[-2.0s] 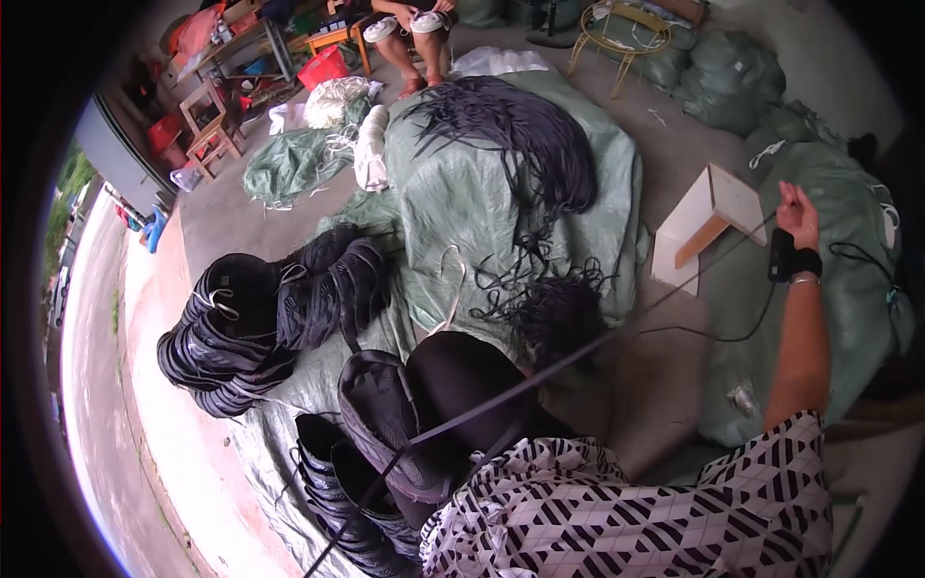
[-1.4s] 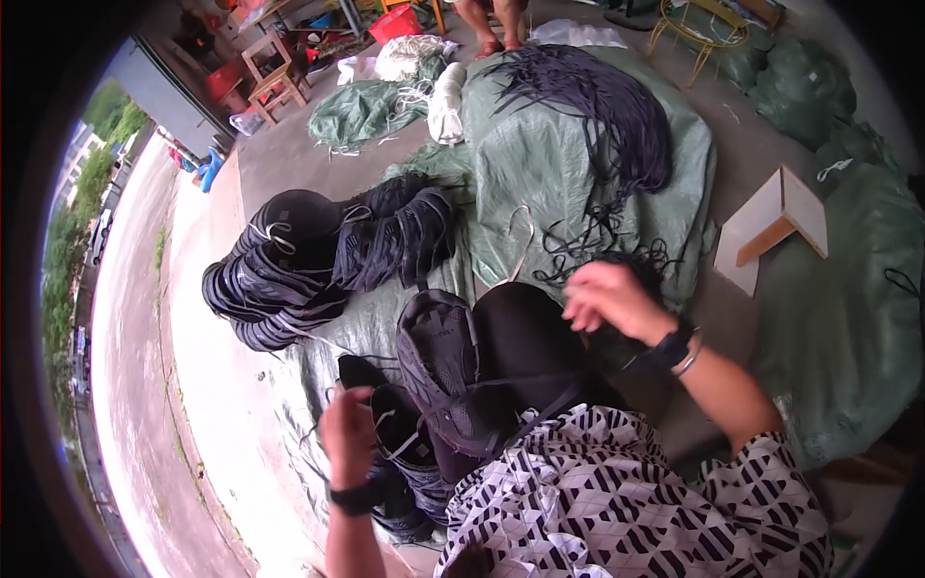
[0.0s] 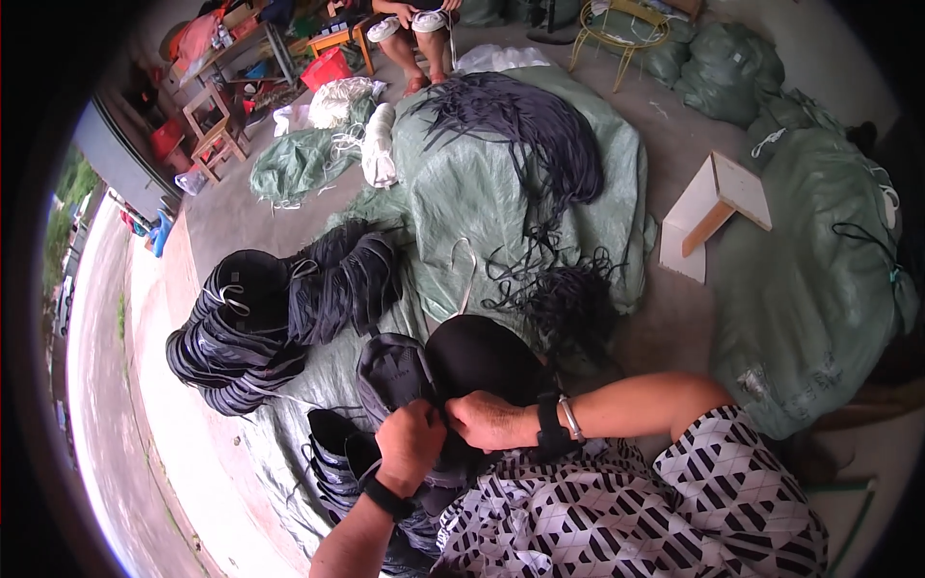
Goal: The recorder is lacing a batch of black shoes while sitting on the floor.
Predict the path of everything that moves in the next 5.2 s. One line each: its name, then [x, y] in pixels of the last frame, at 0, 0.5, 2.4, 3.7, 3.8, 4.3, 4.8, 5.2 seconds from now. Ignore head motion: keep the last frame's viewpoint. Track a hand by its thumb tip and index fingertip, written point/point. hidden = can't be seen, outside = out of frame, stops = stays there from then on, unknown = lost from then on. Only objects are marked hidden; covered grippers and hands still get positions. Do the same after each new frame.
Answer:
black shoe upper: [412, 393] [413, 394] [415, 399] [404, 403] [404, 403] [390, 394] [390, 416] [390, 416]
black shoelace: [441, 412] [439, 412] [462, 410] [455, 399] [451, 401] [429, 360] [459, 365] [425, 429]
left hand: [434, 416]/[429, 417] [438, 420]/[433, 417] [455, 429]/[451, 412] [452, 409]/[444, 401] [437, 401]/[428, 393] [402, 393]/[383, 387] [399, 436]/[379, 419] [398, 454]/[392, 441]
right hand: [450, 420]/[455, 422] [471, 426]/[464, 419] [463, 413]/[465, 416] [463, 413]/[456, 401] [468, 413]/[461, 406] [434, 349]/[438, 371] [606, 194]/[603, 199] [411, 374]/[415, 387]

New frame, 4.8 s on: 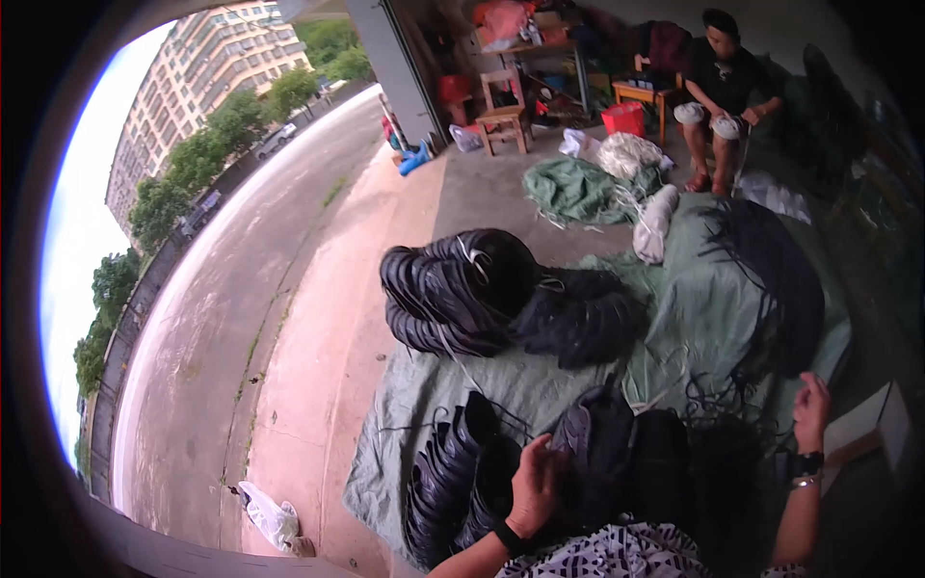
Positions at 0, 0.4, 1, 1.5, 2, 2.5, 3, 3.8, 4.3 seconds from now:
black shoelace: [636, 441] [583, 471] [575, 470] [579, 471] [584, 470] [580, 465] [594, 461] [606, 395] [601, 401]
left hand: [551, 461]/[548, 439] [542, 474]/[546, 462] [553, 478]/[551, 478] [568, 486]/[561, 492] [578, 479]/[572, 483] [575, 469]/[564, 454] [575, 472]/[583, 450] [592, 432]/[590, 405] [596, 419]/[602, 413]
right hand: [809, 373]/[804, 375] [612, 426]/[602, 437] [584, 463]/[593, 480] [586, 463]/[594, 481] [590, 469]/[591, 488] [584, 470]/[585, 479] [587, 462]/[584, 458] [612, 398]/[615, 387] [611, 398]/[589, 404]

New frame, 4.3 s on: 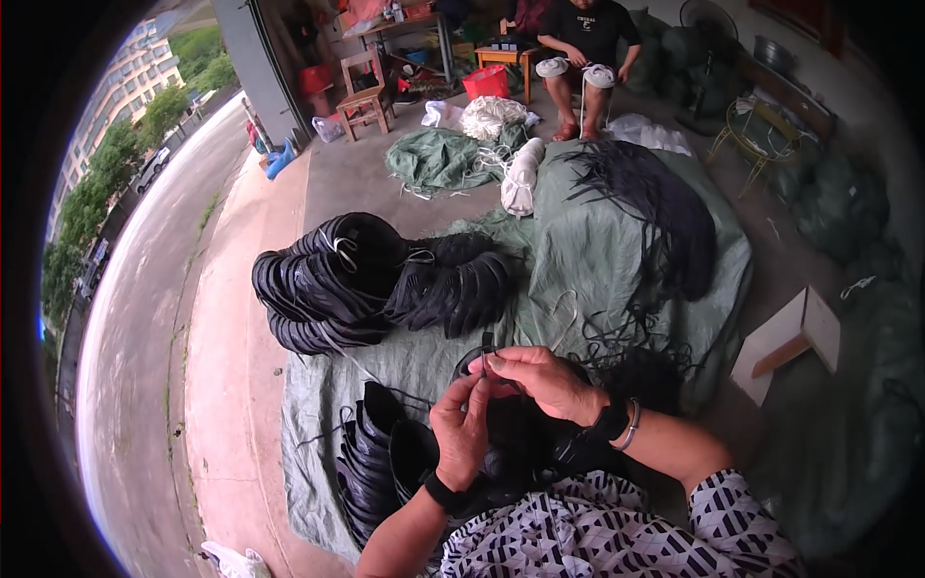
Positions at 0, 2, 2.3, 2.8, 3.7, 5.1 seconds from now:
black shoe upper: [503, 426] [485, 408] [490, 414] [489, 397] [491, 433] [491, 433]
black shoelace: [486, 361] hidden hidden hidden [554, 240] [471, 300]
left hand: [485, 381]/[491, 374] [506, 470]/[513, 454] [484, 485]/[492, 472] [536, 429]/[534, 423] [348, 104]/[381, 137] [452, 279]/[464, 283]

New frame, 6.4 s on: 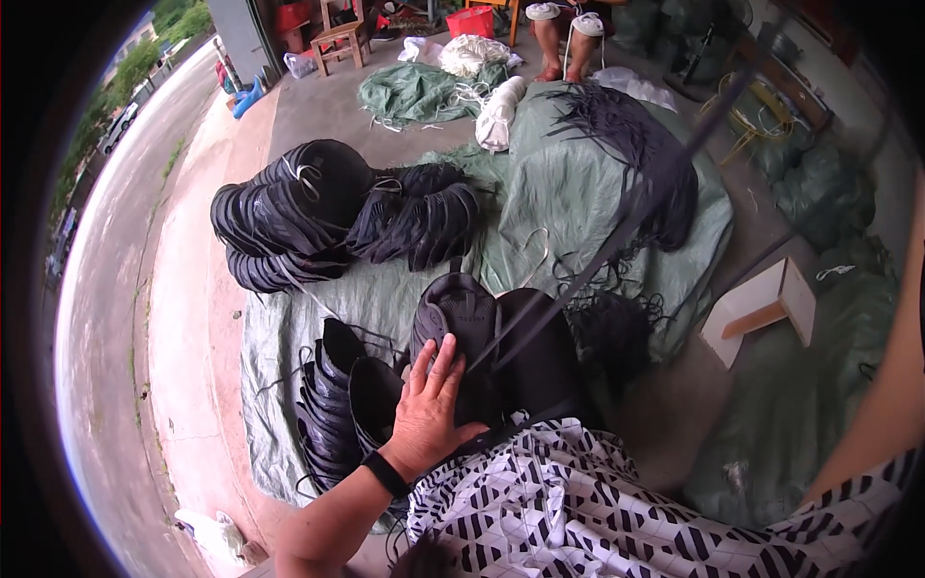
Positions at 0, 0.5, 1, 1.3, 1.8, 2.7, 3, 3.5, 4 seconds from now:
black shoelace: hidden [633, 226] [597, 269] [517, 344] [489, 354] [493, 365] [492, 319] [475, 312] [488, 347]
left hand: [479, 429]/[462, 358] [567, 194]/[596, 184] [477, 341]/[484, 349] [504, 353]/[505, 351] [455, 400]/[454, 365] [477, 406]/[473, 393] [476, 410]/[475, 396] [465, 418]/[466, 412] [474, 384]/[472, 360]

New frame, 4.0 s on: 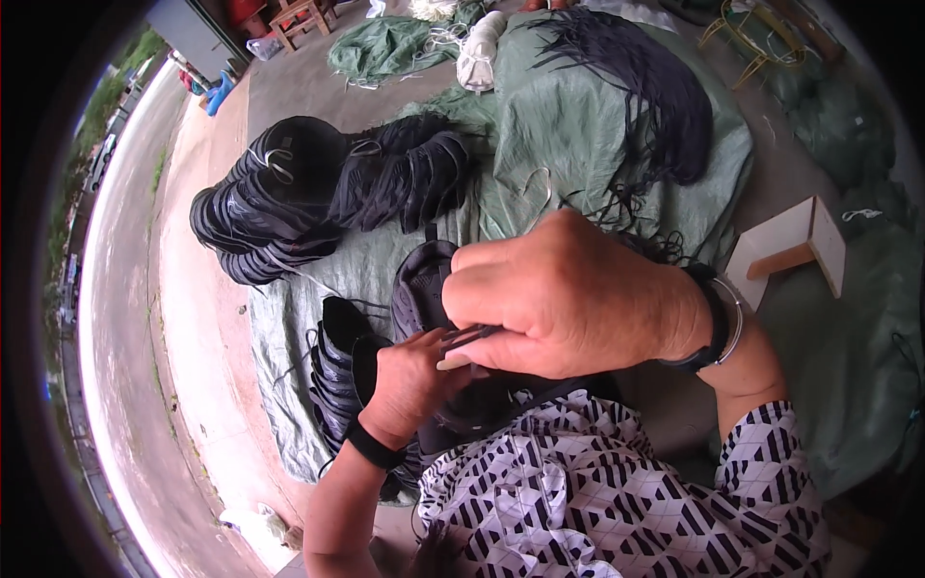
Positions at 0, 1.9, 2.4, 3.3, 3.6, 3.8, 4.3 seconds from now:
black shoelace: [465, 337] [388, 397] [438, 367] [429, 357] [454, 354] [443, 344] [457, 349]
left hand: [466, 366]/[461, 339] [247, 485]/[260, 477] [290, 405]/[284, 392] [400, 356]/[414, 358] [443, 355]/[439, 370] [426, 352]/[433, 355] [456, 364]/[441, 374]
right hand: [470, 350]/[489, 316] [512, 343]/[504, 332] [498, 343]/[507, 339] [494, 350]/[493, 344] [491, 346]/[491, 336] [488, 337]/[498, 334] [472, 268]/[474, 270]

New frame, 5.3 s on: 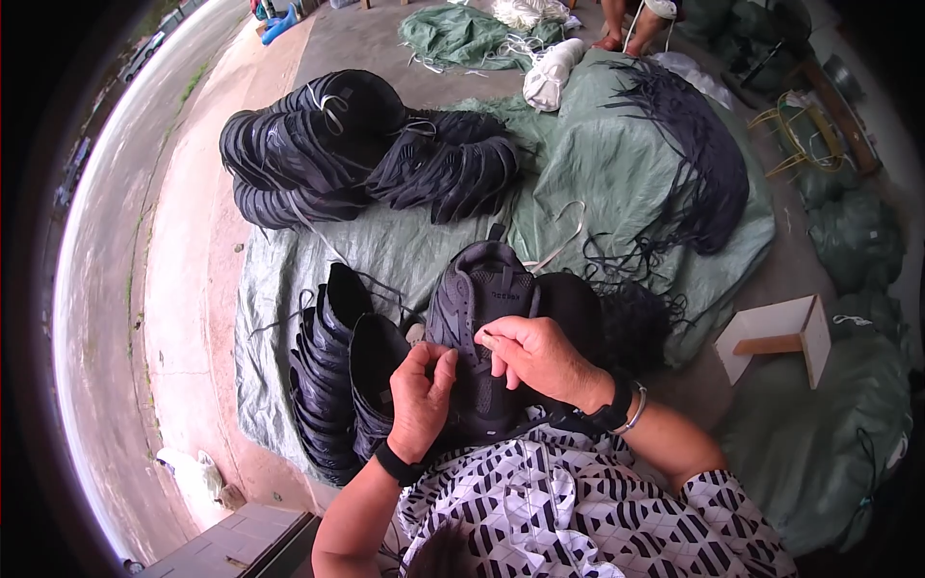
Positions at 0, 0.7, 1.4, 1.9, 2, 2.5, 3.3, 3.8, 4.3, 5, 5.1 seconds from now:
black shoe upper: [477, 335] [483, 321] [482, 312] [485, 320] [482, 328] [490, 322] [466, 337] [468, 333] [467, 333] [474, 335] [475, 336]
black shoelace: [470, 351] [473, 348] [478, 331] [500, 301] [492, 338] [476, 351] [469, 353] [523, 339] [515, 341] stops
left hand: [453, 356]/[450, 364] [471, 357]/[458, 353] [457, 343]/[465, 315] [468, 331]/[470, 308] [495, 327]/[507, 297] [480, 298]/[491, 309] [271, 305]/[285, 326] [486, 367]/[486, 348] [441, 365]/[440, 360] [440, 373]/[458, 358] [443, 361]/[456, 350]
right hand: [487, 339]/[481, 346] [486, 358]/[473, 350] [477, 341]/[473, 336] [528, 304]/[536, 290] [503, 356]/[508, 347] [489, 374]/[486, 378] [711, 287]/[710, 272] [553, 328]/[556, 324] [562, 304]/[562, 303] [569, 300]/[564, 303] [570, 299]/[564, 302]

